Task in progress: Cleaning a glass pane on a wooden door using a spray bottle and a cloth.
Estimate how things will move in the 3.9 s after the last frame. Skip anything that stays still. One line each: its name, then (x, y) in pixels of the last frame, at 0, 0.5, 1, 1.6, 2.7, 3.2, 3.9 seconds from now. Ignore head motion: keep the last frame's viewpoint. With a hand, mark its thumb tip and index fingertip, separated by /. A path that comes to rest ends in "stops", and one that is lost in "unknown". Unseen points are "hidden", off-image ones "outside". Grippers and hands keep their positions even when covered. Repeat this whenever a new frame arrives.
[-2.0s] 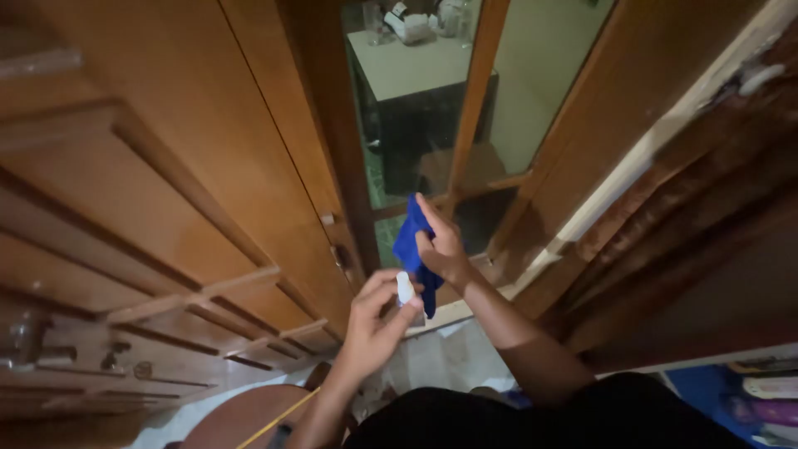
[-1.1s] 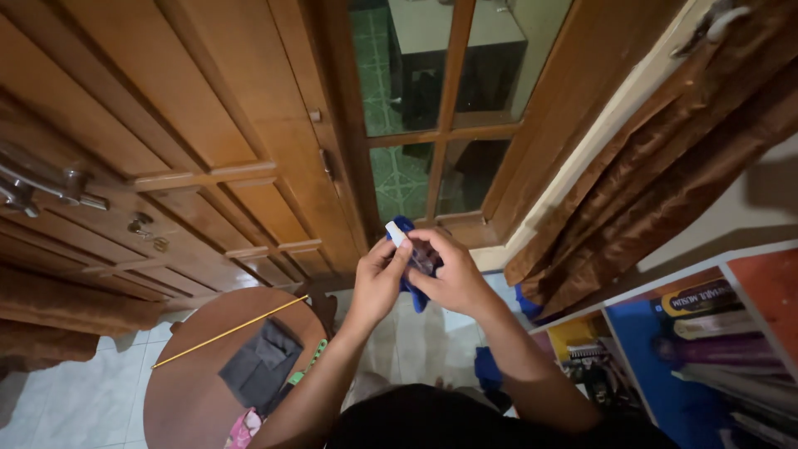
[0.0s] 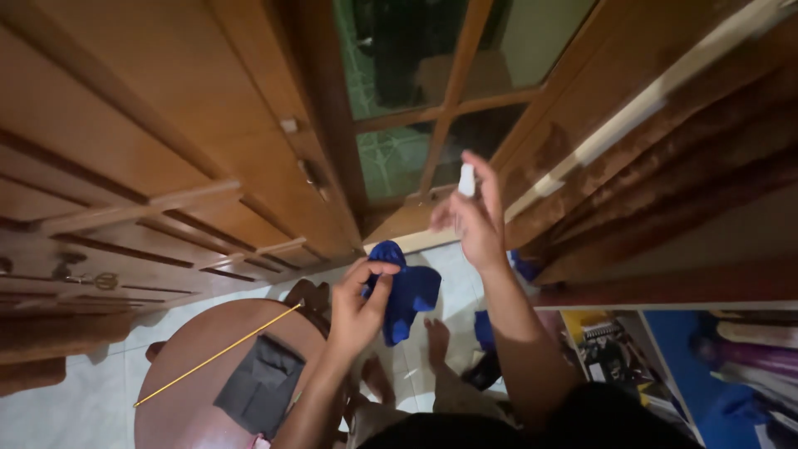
small clear spray bottle with white nozzle: (464, 197) (500, 101) (497, 60) (473, 114) (493, 75) (403, 259) (417, 198)
blue cloth: (403, 289) (408, 281) (395, 289) (392, 295) (387, 303) (390, 251) (431, 148)
left hand: (387, 273)/(393, 270) (391, 273)/(397, 267) (379, 284)/(385, 278) (377, 292)/(384, 286) (373, 299)/(378, 293) (415, 265)/(402, 249) (435, 195)/(421, 174)
right hand: (456, 194)/(464, 154) (485, 101)/(522, 60) (491, 62)/(514, 17) (467, 118)/(483, 80) (486, 78)/(508, 34) (396, 281)/(408, 241) (449, 136)/(471, 110)

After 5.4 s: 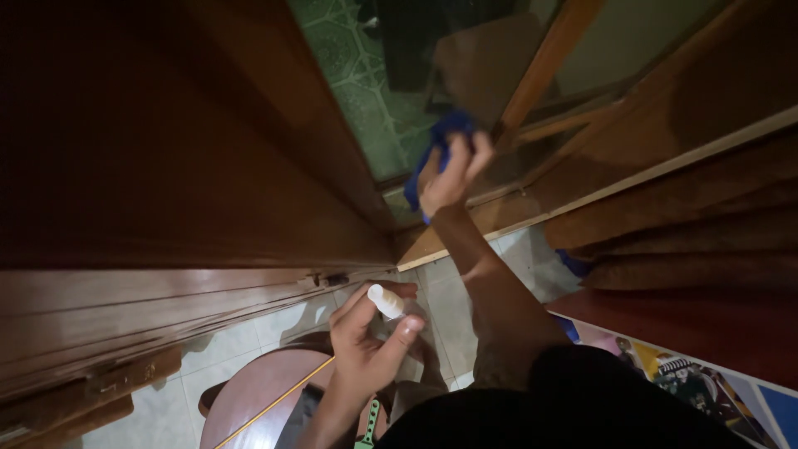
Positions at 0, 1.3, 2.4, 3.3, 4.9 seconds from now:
small clear spray bottle with white nozzle: (394, 313) (376, 332) (363, 346) (354, 357) (353, 355)
blue cloth: (439, 147) (370, 139) (365, 129) (351, 155) (369, 122)
left hand: (417, 317)/(405, 301) (401, 340)/(389, 323) (389, 353)/(375, 326) (381, 364)/(367, 340) (379, 359)/(365, 334)
right hand: (438, 146)/(452, 129) (354, 150)/(351, 120) (355, 152)/(350, 115) (401, 25)/outside outside

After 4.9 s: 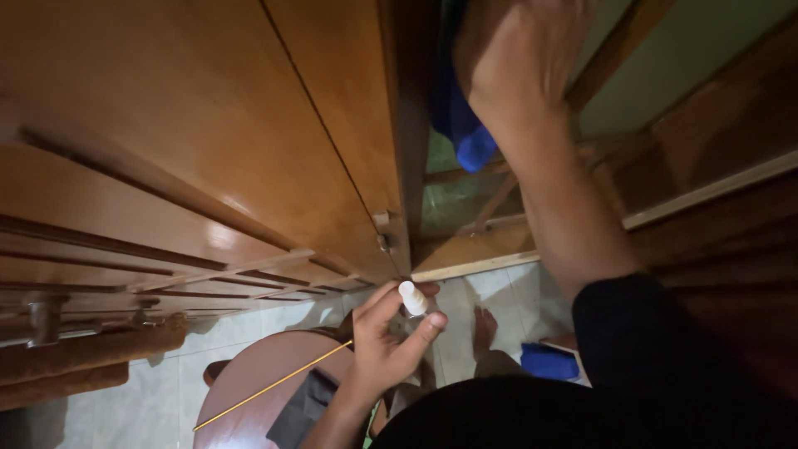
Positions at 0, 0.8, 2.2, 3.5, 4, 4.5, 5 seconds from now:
small clear spray bottle with white nozzle: (418, 308) (426, 310) (453, 306) (466, 310) (463, 309) stops
blue cloth: (459, 112) (442, 145) (469, 176) (462, 175) (462, 173) (460, 174) (493, 126)
left hand: (441, 314)/(430, 291) (449, 318)/(439, 300) (474, 315)/(466, 292) (485, 318)/(478, 297) (484, 318)/(475, 294) stops
right hand: (506, 15)/(502, 1) (444, 152)/(448, 124) (497, 159)/(521, 150) (492, 154)/(512, 144) (481, 159)/(500, 143) (482, 159)/(503, 145) (505, 108)/(545, 90)

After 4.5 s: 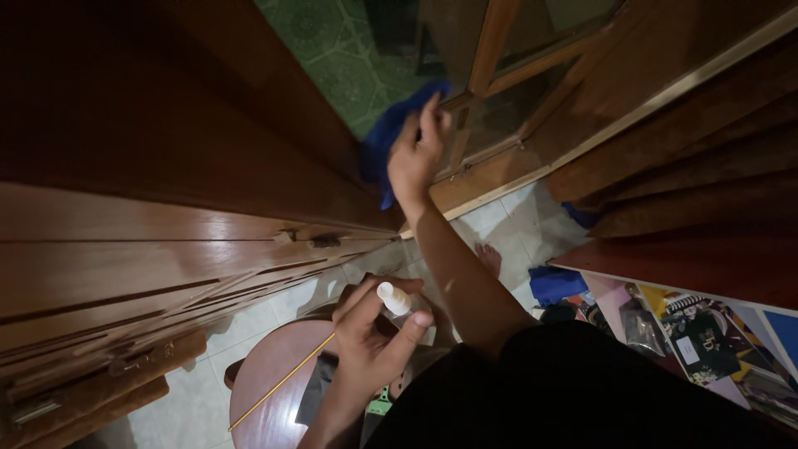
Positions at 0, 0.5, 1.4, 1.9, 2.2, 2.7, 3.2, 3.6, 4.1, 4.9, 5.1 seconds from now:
small clear spray bottle with white nozzle: (401, 306) (400, 306) (390, 312) (379, 317) (376, 319) (384, 319) (383, 319) (398, 317) (407, 281) (421, 265) (429, 264)
blue cloth: (391, 135) (395, 76) (395, 104) (405, 89) (357, 19) (376, 107) (418, 107) (375, 82) (423, 171) (404, 276) (409, 276)
left hand: (424, 310)/(413, 286) (423, 311)/(412, 285) (414, 318)/(401, 293) (406, 322)/(392, 302) (403, 324)/(388, 305) (408, 326)/(394, 310) (409, 326)/(396, 302) (425, 323)/(411, 297) (423, 288)/(417, 271) (430, 254)/(420, 245) (435, 263)/(428, 252)
right hand: (411, 111)/(430, 87) (402, 49)/(443, 11) (365, 115)/(339, 95) (412, 90)/(420, 55) (328, 31)/outside (384, 127)/(362, 87) (443, 73)/(476, 38) (383, 93)/(398, 60) (428, 162)/(447, 135) (419, 308)/(420, 237) (424, 292)/(428, 230)

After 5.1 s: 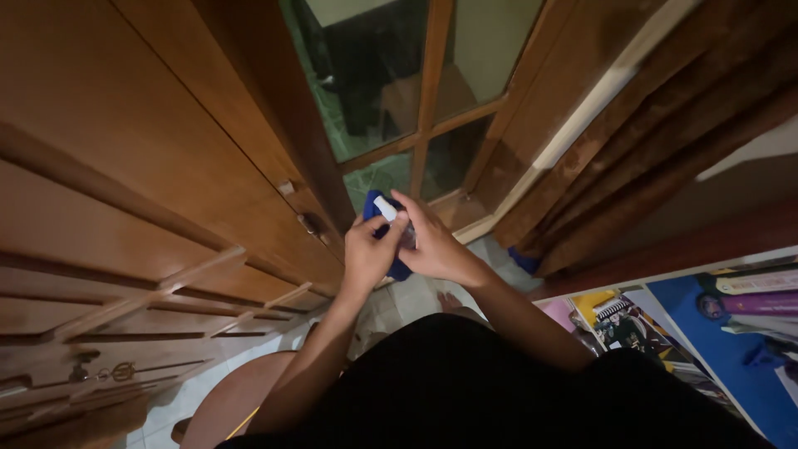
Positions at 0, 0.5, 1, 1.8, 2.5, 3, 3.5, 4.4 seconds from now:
small clear spray bottle with white nozzle: (399, 222) (413, 225) (416, 229) (423, 246) (463, 166) (436, 145) (409, 153) (387, 240)
blue cloth: (384, 232) (385, 227) (384, 225) (395, 221) (378, 261) (372, 272) (377, 275) (372, 251)
left hand: (403, 217)/(398, 217) (389, 211)/(391, 211) (391, 209)/(393, 206) (400, 223)/(403, 219) (367, 243)/(374, 242) (361, 256)/(368, 258) (369, 263)/(376, 262) (387, 249)/(385, 243)
right hand: (396, 248)/(397, 193) (397, 231)/(400, 215) (421, 219)/(398, 221) (428, 232)/(404, 247) (446, 163)/(460, 133) (429, 146)/(440, 113) (404, 148)/(409, 118) (383, 263)/(388, 222)

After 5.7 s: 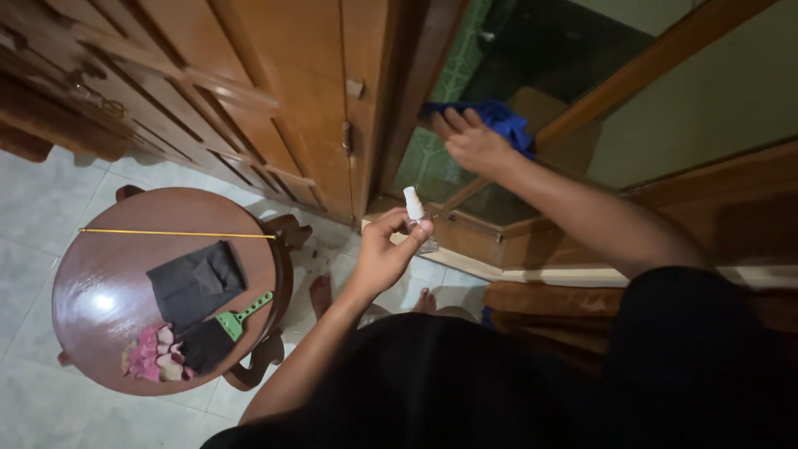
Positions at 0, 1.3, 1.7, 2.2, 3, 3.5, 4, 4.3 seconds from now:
blue cloth: (495, 126) (498, 145) (499, 145) (498, 147) (489, 157) (491, 100) (503, 152) (504, 157)
left hand: (429, 226)/(426, 227) (418, 217)/(413, 221) (419, 219)/(414, 225) (419, 222)/(411, 230) (426, 223)/(417, 233) (430, 224)/(429, 225) (438, 229)/(434, 228) (439, 224)/(436, 222)
right hand: (454, 149)/(446, 127) (457, 137)/(450, 114) (460, 151)/(461, 130) (467, 151)/(461, 123) (490, 138)/(486, 113) (504, 83)/(542, 59) (541, 141)/(582, 145) (549, 139)/(586, 142)

